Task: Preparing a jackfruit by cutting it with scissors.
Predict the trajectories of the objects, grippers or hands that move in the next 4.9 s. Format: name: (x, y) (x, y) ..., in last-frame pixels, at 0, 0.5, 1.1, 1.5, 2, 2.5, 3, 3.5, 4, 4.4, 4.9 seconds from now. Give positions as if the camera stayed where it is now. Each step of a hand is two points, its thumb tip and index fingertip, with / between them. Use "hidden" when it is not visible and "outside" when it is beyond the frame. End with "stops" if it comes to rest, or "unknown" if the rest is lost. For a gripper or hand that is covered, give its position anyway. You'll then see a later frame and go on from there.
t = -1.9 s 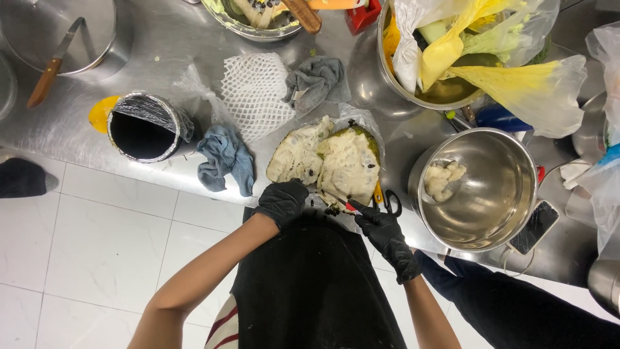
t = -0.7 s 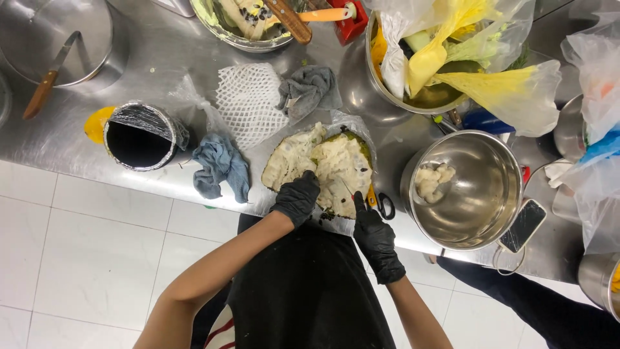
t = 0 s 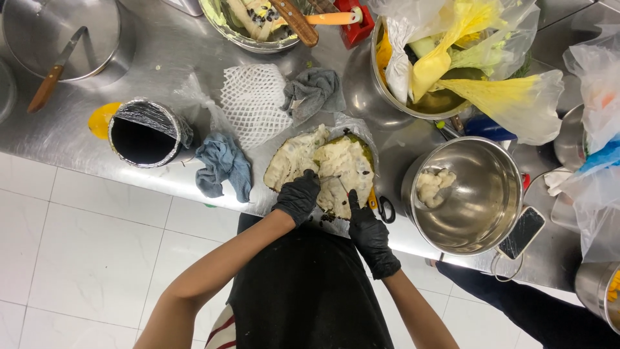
red-handled knife: (348, 195) (366, 181) (369, 187) (368, 189) (375, 222) (370, 225) (366, 226) (364, 233) (367, 231) (364, 229) (367, 201)
large green-skinned fruit half: (346, 175) (346, 175) (346, 175) (346, 175) (346, 175) (346, 175) (346, 175) (346, 175) (346, 175) (346, 175) (352, 152)
left hand: (311, 188)/(312, 181) (313, 190)/(315, 184) (326, 179)/(326, 171) (326, 184)/(328, 179) (331, 216)/(334, 210) (315, 210)/(318, 207) (315, 215)/(316, 212) (305, 222)/(307, 219) (313, 218)/(314, 215) (321, 211)/(317, 209) (329, 188)/(328, 185)
right hand: (356, 223)/(354, 192) (367, 212)/(373, 183) (369, 205)/(372, 188) (372, 208)/(371, 192) (385, 238)/(383, 227) (381, 242)/(380, 228) (376, 242)/(374, 228) (375, 248)/(374, 234) (377, 247)/(376, 236) (374, 245)/(373, 234) (376, 221)/(376, 211)

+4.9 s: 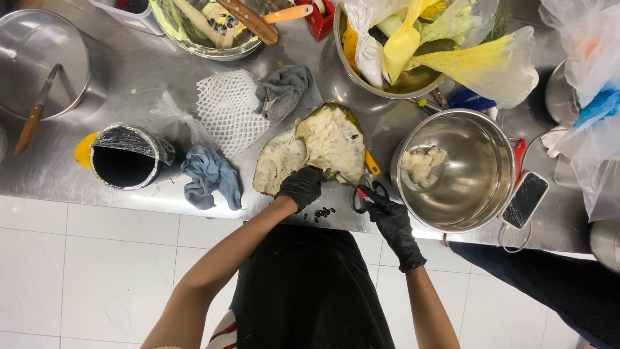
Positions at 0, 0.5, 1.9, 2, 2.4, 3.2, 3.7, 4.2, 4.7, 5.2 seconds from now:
red-handled knife: (357, 190) (362, 199) (368, 187) (367, 187) (357, 192) (364, 195) (368, 193) (362, 193) (357, 204) (351, 205)
thin metal spoon: (317, 197) (314, 192) (342, 168) (342, 168) (337, 170) stops
left hand: (318, 183)/(317, 180) (300, 199)/(299, 198) (322, 177)/(326, 174) (321, 177)/(325, 173) (321, 178)/(324, 176) stops
right hand: (369, 208)/(368, 198) (372, 218)/(373, 211) (371, 203)/(374, 187) (371, 205)/(374, 190) (366, 212)/(366, 201) (372, 213)/(374, 197) (376, 214)/(376, 206) (368, 216)/(369, 207) (366, 223)/(366, 210) (363, 223)/(362, 221)

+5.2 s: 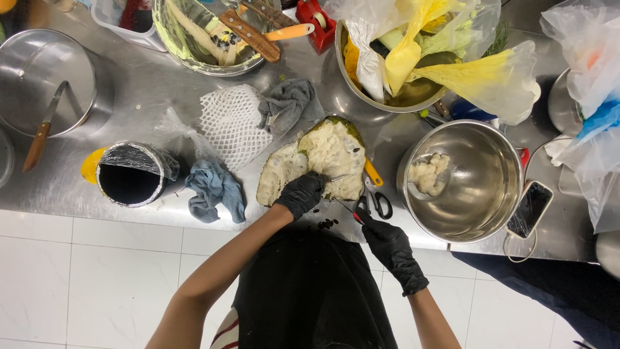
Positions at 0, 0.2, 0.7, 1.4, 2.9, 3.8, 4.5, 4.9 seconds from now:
red-handled knife: (354, 213) (353, 214) (372, 184) (364, 200) (366, 187) (366, 188) (370, 197) (360, 207)
right hand: (366, 231)/(365, 228) (364, 231)/(365, 226) (375, 201)/(377, 185) (373, 216)/(373, 205) (367, 205)/(371, 185) (372, 205)/(374, 192) (374, 218)/(379, 199) (369, 229)/(369, 222)

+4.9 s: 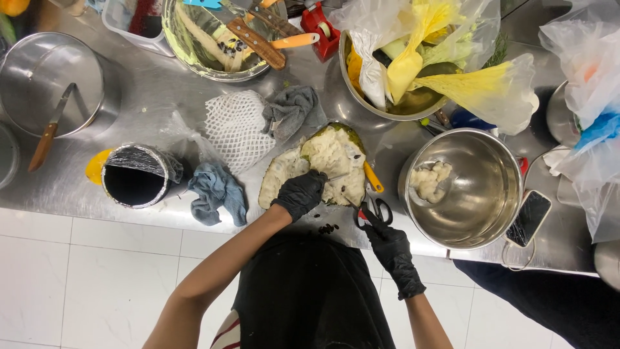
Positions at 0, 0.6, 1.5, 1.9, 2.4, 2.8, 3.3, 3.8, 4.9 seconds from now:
red-handled knife: (359, 211) (359, 206) (355, 223) (373, 195) (372, 182) (362, 176) (362, 197) (364, 199) (355, 219)
thin metal spoon: (338, 176) (334, 186) (328, 206) (345, 172) (341, 164) (334, 162) (331, 183) (333, 184) (326, 212)
left hand: (321, 184)/(322, 182) (316, 191)/(319, 190) (311, 209)/(310, 207) (329, 182)/(329, 181) (327, 174)/(327, 172) (319, 171)/(320, 169) (317, 187)/(316, 189) (319, 188)/(320, 188) (312, 212)/(311, 209)
right hand: (369, 233)/(369, 227) (367, 226)/(368, 213) (367, 242)/(362, 222) (376, 215)/(381, 194) (375, 200)/(379, 181) (365, 196)/(368, 176) (367, 214)/(370, 196) (371, 217)/(374, 204) (367, 237)/(363, 218)

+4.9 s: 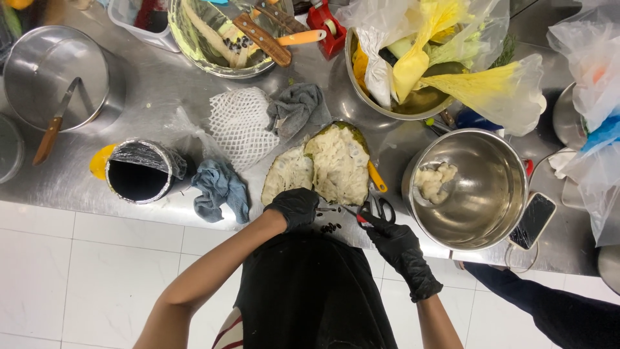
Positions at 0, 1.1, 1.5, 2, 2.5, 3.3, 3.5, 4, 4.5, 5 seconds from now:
red-handled knife: (356, 216) (365, 168) (364, 170) (363, 166) (362, 171) (363, 171) (365, 172) (359, 173) (352, 185) (362, 174)
thin metal spoon: (327, 209) (337, 156) (338, 156) stops
left hand: (314, 210)/(312, 206) (322, 165)/(322, 167) (322, 165)/(324, 162) (324, 163)/(328, 158) (327, 162)/(329, 158) (326, 159)/(328, 157) stops
right hand: (369, 234)/(365, 216) (367, 186)/(371, 168) (371, 186)/(373, 168) (369, 181)/(368, 166) (367, 186)/(368, 172) (369, 191)/(371, 173) (370, 191)/(371, 174) (368, 189)/(367, 180) (363, 199)/(360, 183) (368, 189)/(367, 175)

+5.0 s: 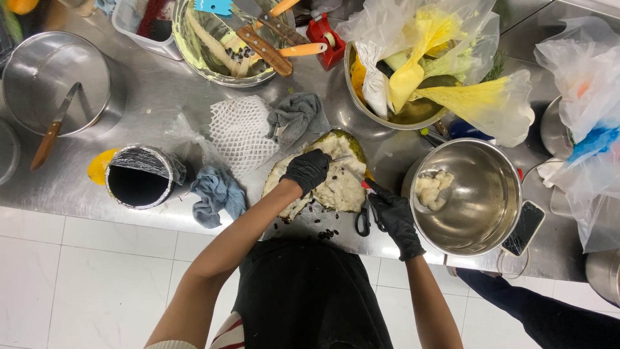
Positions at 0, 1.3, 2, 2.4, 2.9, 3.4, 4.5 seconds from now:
red-handled knife: (362, 182) (357, 181) (366, 174) (361, 176) (350, 187) (358, 185) (360, 175)

